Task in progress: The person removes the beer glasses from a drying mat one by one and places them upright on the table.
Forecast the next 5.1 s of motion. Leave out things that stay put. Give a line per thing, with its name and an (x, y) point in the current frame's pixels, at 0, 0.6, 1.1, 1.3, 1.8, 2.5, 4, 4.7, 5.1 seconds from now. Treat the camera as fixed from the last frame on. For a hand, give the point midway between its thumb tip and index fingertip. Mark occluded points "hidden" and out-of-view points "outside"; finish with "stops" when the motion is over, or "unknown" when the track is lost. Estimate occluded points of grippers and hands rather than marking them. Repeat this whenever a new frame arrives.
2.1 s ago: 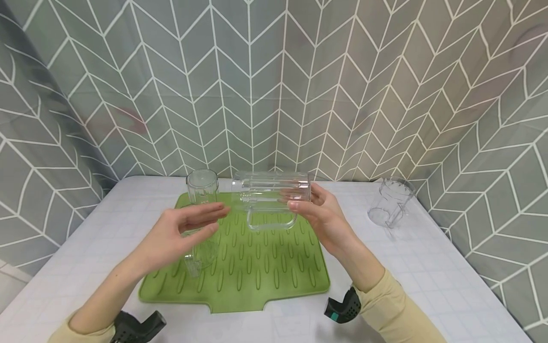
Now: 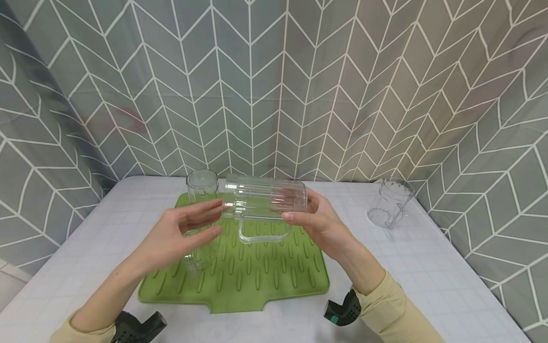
clear glass beer mug: (262, 199) (262, 198) (261, 198) (260, 199) (257, 201) (252, 208) (255, 222) (258, 225) (258, 226)
left hand: (219, 215) (216, 212) (212, 209) (210, 208) (207, 205) (208, 207) (223, 221) (226, 224) (226, 225)
right hand: (280, 203) (278, 203) (275, 205) (273, 207) (269, 214) (259, 221) (254, 228) stops

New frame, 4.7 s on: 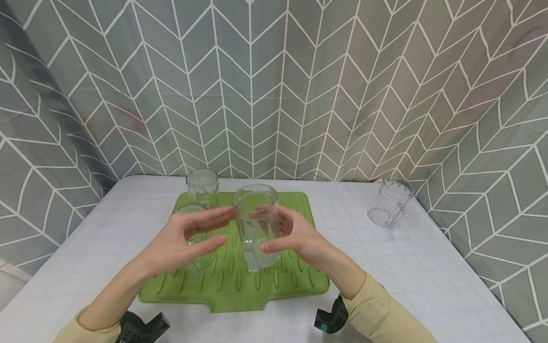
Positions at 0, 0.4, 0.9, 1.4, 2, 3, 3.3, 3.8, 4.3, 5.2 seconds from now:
clear glass beer mug: (258, 225) (258, 226) (259, 227) (259, 228) (261, 226) (267, 222) (268, 221) (271, 218) (276, 215) (287, 210)
left hand: (226, 224) (226, 225) (227, 226) (220, 216) (164, 180) (144, 183) (146, 189) (152, 208) (160, 210) (163, 211)
right hand: (254, 228) (254, 229) (254, 229) (254, 230) (258, 228) (264, 223) (265, 222) (267, 220) (272, 217) (285, 211)

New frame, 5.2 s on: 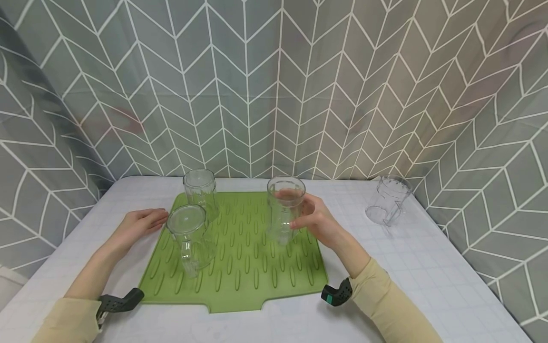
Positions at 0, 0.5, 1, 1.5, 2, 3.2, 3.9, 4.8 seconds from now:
clear glass beer mug: (284, 210) (292, 207) (300, 204) (307, 202) (314, 201) (331, 201) (340, 203) (341, 202)
right hand: (283, 210) (291, 207) (299, 204) (307, 201) (315, 203) (337, 200) (347, 206) (341, 203)

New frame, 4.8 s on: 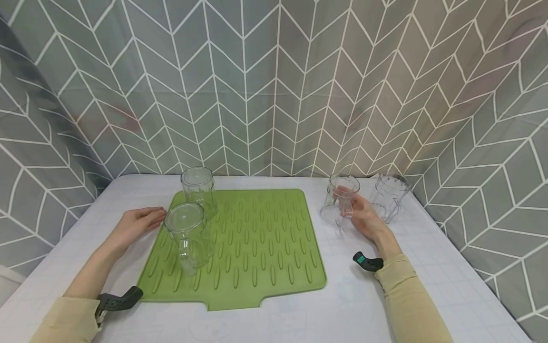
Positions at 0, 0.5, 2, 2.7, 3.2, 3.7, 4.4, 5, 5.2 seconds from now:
right hand: (340, 201) (337, 203) (343, 199) (350, 195) (354, 192) (357, 188) (359, 180) (358, 168) (355, 166)

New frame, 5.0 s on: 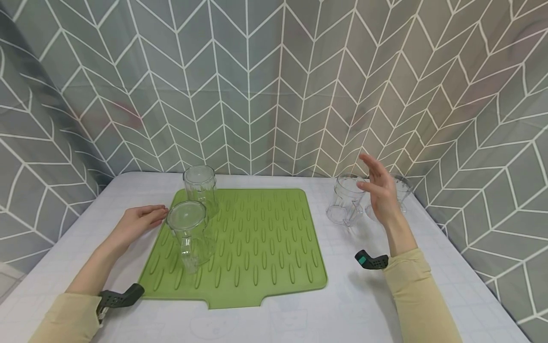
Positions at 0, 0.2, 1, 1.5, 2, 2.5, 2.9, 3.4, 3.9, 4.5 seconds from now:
right hand: (361, 169) (358, 166) (326, 174) (304, 183) (278, 193) (264, 199) (248, 202) (232, 205) (211, 210) (190, 217)

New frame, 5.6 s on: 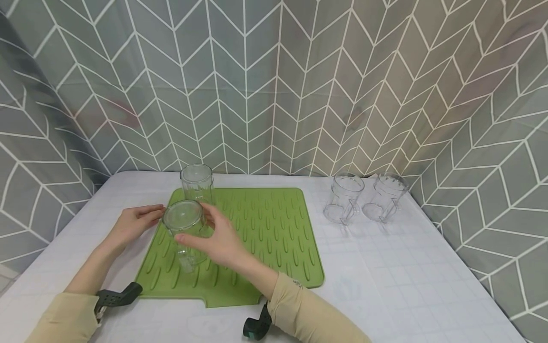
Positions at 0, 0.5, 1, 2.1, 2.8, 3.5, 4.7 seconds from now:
clear glass beer mug: (188, 233) (189, 233) (190, 232) (197, 233) (198, 232) (200, 232) (206, 231)
right hand: (183, 220) (184, 221) (186, 220) (191, 221) (193, 221) (197, 221) (207, 221)

